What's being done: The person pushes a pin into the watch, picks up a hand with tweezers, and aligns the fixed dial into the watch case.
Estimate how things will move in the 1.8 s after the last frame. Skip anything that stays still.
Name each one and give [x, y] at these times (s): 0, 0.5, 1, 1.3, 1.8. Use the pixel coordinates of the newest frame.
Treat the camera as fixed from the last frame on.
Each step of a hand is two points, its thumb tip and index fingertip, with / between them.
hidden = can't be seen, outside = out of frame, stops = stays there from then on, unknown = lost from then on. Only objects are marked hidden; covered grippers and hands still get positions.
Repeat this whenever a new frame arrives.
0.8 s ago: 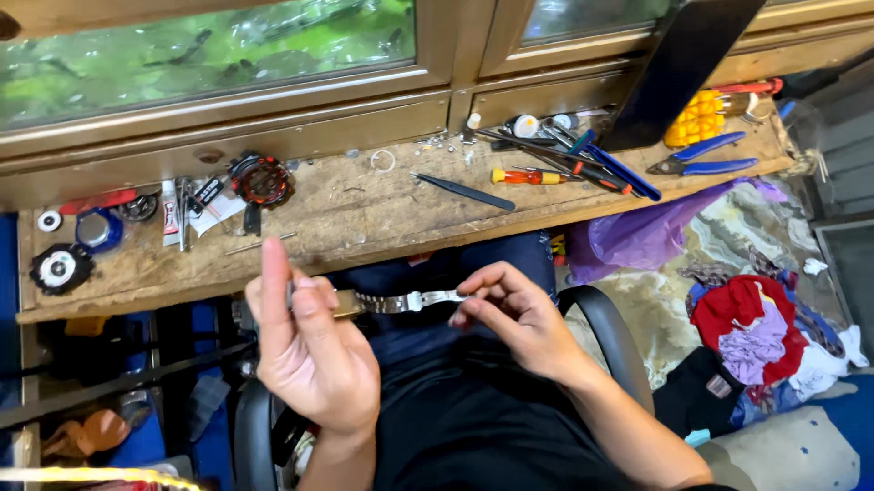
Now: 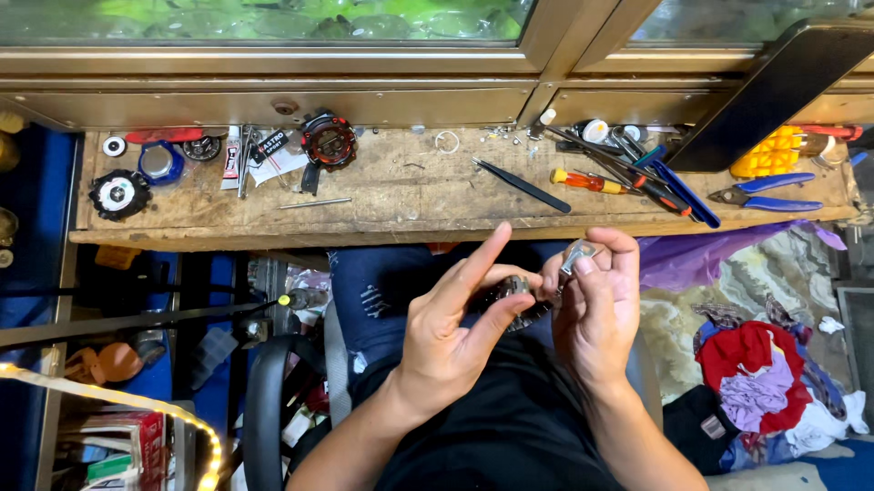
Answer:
metal link-band wristwatch: [535, 289] [512, 285] [523, 302] [527, 307] [528, 307]
left hand: [524, 300]/[510, 237] [517, 297]/[501, 252] [523, 316]/[513, 258] [528, 329]/[506, 249] [528, 329]/[509, 249]
right hand: [586, 263]/[597, 239] [535, 300]/[558, 254] [546, 320]/[578, 284] [553, 319]/[587, 299] [560, 324]/[592, 311]

